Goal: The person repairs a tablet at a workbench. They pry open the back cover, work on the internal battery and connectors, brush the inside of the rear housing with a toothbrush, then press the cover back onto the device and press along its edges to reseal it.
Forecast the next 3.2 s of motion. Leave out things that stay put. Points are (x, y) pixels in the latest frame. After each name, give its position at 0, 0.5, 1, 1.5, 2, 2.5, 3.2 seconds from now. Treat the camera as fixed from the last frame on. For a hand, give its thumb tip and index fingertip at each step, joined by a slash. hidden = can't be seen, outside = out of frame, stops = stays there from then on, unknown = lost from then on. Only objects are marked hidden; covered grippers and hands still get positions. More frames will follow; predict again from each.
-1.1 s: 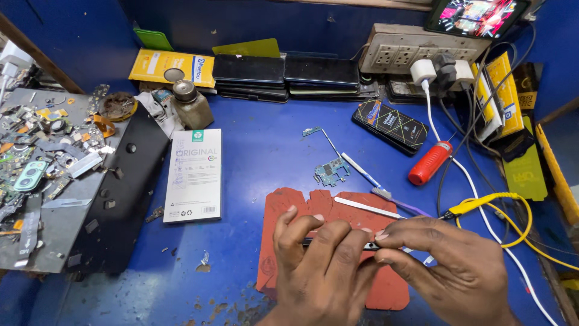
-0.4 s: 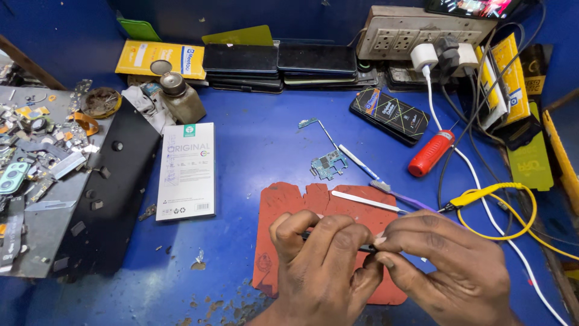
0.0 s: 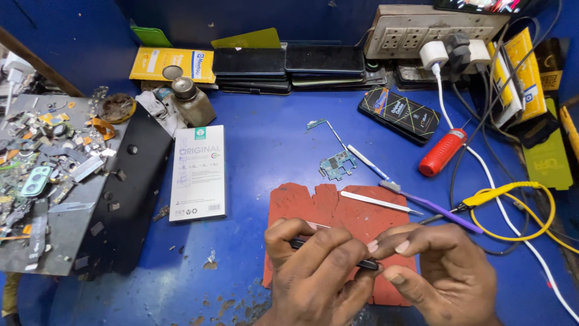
black tablet device: (335, 254) (331, 243) (316, 251) (288, 256) (300, 253) (305, 255) (332, 247)
left hand: (370, 262)/(363, 267) (307, 239)/(291, 226) (283, 251)/(272, 240) (260, 257)/(256, 248) (259, 257)/(254, 246) (258, 257)/(252, 249) (273, 230)/(286, 220)
right hand: (392, 274)/(403, 248) (354, 262)/(361, 239) (339, 266)/(340, 243) (309, 268)/(307, 254) (354, 269)/(353, 249) (361, 271)/(356, 250) (385, 268)/(384, 242)

